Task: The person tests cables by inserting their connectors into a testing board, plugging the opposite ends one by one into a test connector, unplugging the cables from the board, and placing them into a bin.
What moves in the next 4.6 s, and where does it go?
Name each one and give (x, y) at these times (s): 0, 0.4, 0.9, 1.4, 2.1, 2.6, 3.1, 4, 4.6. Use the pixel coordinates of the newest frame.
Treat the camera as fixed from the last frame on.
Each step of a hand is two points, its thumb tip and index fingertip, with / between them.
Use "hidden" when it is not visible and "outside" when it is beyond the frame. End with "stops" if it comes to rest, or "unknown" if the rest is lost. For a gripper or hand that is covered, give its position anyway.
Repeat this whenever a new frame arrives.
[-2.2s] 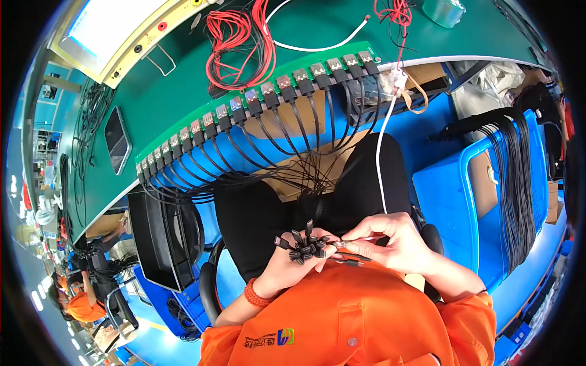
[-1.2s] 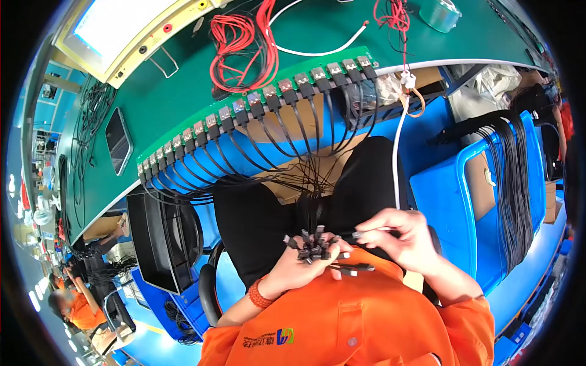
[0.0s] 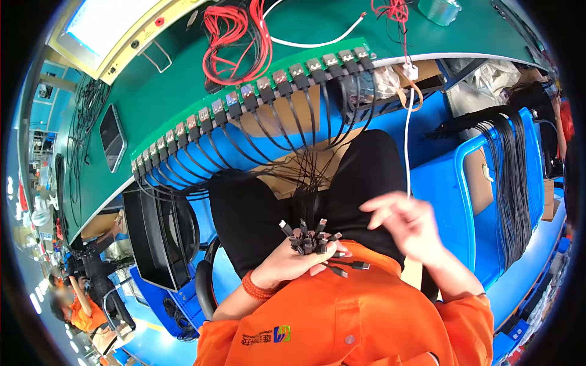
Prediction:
bundle of black USB cables: (309, 241) (308, 238) (280, 220) (276, 228) (279, 233) (289, 241) (289, 240) (287, 238) (306, 248)
white test cable with connector: (407, 157) (373, 156) (424, 137) (363, 148) (365, 153) (359, 157) (376, 144) (375, 150) (365, 161)
left hand: (335, 248)/(342, 253) (331, 248)/(342, 242) (305, 223)/(307, 224) (307, 225)/(310, 219) (311, 227)/(310, 219) (318, 237)/(313, 237) (316, 235)/(314, 240) (310, 233)/(321, 242) (335, 257)/(333, 265)
right hand: (378, 213)/(373, 208) (332, 239)/(332, 235) (358, 200)/(367, 181) (344, 217)/(336, 210) (341, 231)/(338, 224) (343, 238)/(340, 233) (376, 215)/(374, 204) (393, 210)/(391, 207) (345, 254)/(342, 248)

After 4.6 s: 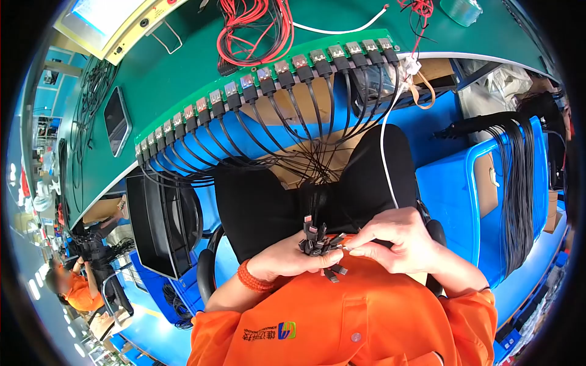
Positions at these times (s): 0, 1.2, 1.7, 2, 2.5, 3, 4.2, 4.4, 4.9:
bundle of black USB cables: (317, 243) (328, 249) (335, 252) (343, 254) (332, 242) (278, 219) (293, 229) (300, 228) (283, 215)
white test cable with connector: (383, 156) (390, 157) (389, 160) (388, 159) (382, 153) (379, 148) (384, 154) (375, 155) (402, 136)
left hand: (347, 254)/(344, 262) (352, 264)/(360, 244) (358, 270)/(341, 276) (358, 273)/(347, 276) (353, 258)/(346, 263) (316, 209)/(334, 216) (328, 226)/(328, 238) (333, 232)/(328, 242) (319, 209)/(335, 185)
right hand: (357, 251)/(354, 245) (370, 247)/(367, 242) (372, 255)/(372, 248) (374, 257)/(370, 254) (359, 237)/(355, 232) (364, 210)/(375, 202) (350, 228)/(348, 223) (351, 229)/(348, 231) (377, 197)/(374, 191)

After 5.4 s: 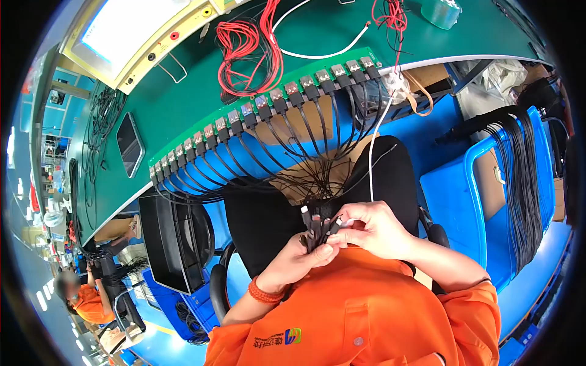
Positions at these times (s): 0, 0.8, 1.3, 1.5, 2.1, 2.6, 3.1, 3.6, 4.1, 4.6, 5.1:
bundle of black USB cables: (317, 231) (305, 231) (318, 236) (323, 238) (329, 238) (324, 229) (318, 221) (311, 222) (315, 223) (312, 229) (326, 234)
white test cable with connector: (370, 160) (374, 161) (391, 154) (369, 159) (369, 165) (384, 147) (382, 157) (381, 155) (378, 158) (383, 149) (381, 160)
left hand: (332, 245)/(339, 246) (327, 233)/(327, 233) (340, 241)/(342, 241) (342, 244)/(342, 243) (347, 247)/(346, 249) (334, 222)/(334, 223) (338, 228)/(336, 228) (331, 225)/(330, 222) (332, 228)/(331, 227) (324, 229)/(325, 233) (341, 240)/(339, 242)
right hand: (332, 238)/(338, 231) (349, 233)/(347, 229) (366, 224)/(364, 221) (354, 236)/(352, 231) (350, 245)/(350, 240) (363, 224)/(363, 205) (353, 231)/(348, 222) (360, 231)/(355, 225) (356, 237)/(356, 230) (383, 218)/(381, 215) (361, 234)/(358, 231)

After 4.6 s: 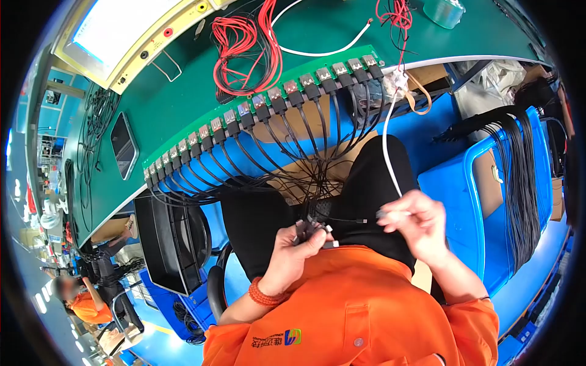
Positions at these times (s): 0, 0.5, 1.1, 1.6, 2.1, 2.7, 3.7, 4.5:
bundle of black USB cables: (311, 231) (326, 237) (321, 236) (320, 234) (323, 241) (321, 244) (322, 242) (338, 239)
white test cable with connector: (385, 151) (382, 162) (387, 151) (386, 165) (379, 163) (376, 165) (378, 162) (383, 160)
left hand: (323, 232)/(325, 236) (341, 243)/(339, 245) (333, 234)/(334, 231) (340, 231)/(336, 236) (342, 235)/(333, 238) (338, 233)/(334, 236) (345, 241)/(342, 252) (349, 245)/(357, 244)
right hand: (384, 221)/(382, 218) (361, 237)/(359, 235) (403, 209)/(402, 207) (362, 244)/(360, 238) (361, 240)/(360, 233) (360, 243)/(360, 235) (369, 247)/(366, 241) (348, 239)/(350, 233)

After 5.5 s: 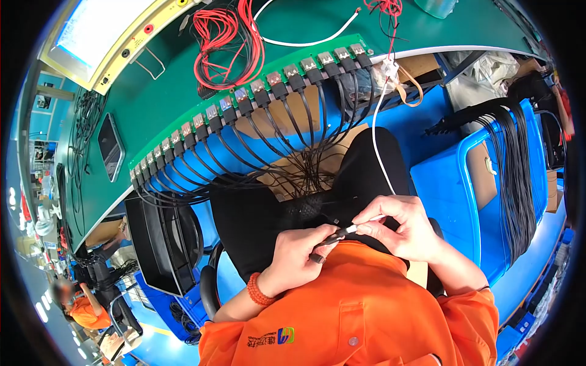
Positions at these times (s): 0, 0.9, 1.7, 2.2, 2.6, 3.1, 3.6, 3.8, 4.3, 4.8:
bundle of black USB cables: (328, 241) (326, 248) (326, 246) (328, 255) (329, 260) (328, 246) (328, 249) (331, 252) (328, 260) (315, 266)
white test cable with connector: (375, 146) (376, 152) (377, 156) (361, 163) (369, 154) (379, 163) (376, 164) (377, 164) (384, 145) (361, 163)
left hand: (332, 240)/(336, 235) (329, 243)/(329, 244) (337, 245)/(343, 251) (342, 259)/(320, 274) (336, 254)/(337, 276) (340, 244)/(335, 251) (340, 245)/(331, 245) (341, 247)/(333, 247) (342, 245)/(333, 268) (345, 269)/(316, 283)
right hand: (362, 225)/(360, 221) (364, 235)/(361, 231) (355, 241)/(351, 235) (349, 259)/(348, 253) (357, 242)/(354, 237) (355, 253)/(354, 246) (357, 251)/(356, 244) (355, 253)/(354, 245) (381, 222)/(382, 221) (357, 265)/(354, 261)

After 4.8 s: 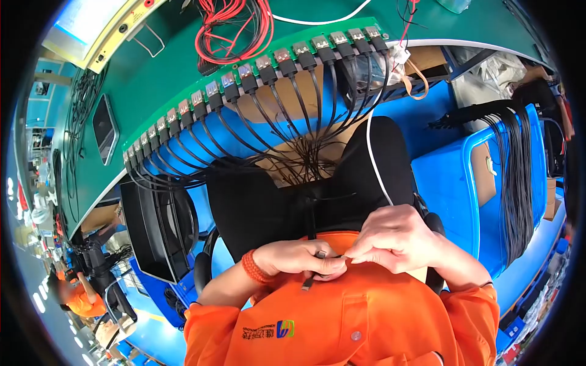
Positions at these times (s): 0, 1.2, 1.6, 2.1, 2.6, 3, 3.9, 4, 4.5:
bundle of black USB cables: (316, 258) (321, 274) (318, 261) (265, 189) (224, 179) (251, 176) (249, 180) (249, 184) (257, 178)
white test cable with connector: (370, 151) (365, 155) (370, 151) (441, 92) hidden hidden hidden hidden hidden
left hand: (348, 262)/(316, 276) (360, 280)/(333, 285) (364, 286)/(352, 297) (260, 212)/(244, 194) (127, 174)/(148, 181) (141, 177)/(151, 187) (144, 175)/(152, 185) (141, 191)/(151, 189) (134, 184)/(153, 197)
right hand: (360, 258)/(358, 254) (356, 263)/(351, 260) (350, 272)/(349, 269) (459, 119)/(460, 108) (388, 61)/(374, 100) (362, 77)/(363, 104) (352, 80)/(358, 106) (368, 96)/(364, 122) (368, 87)/(355, 117)

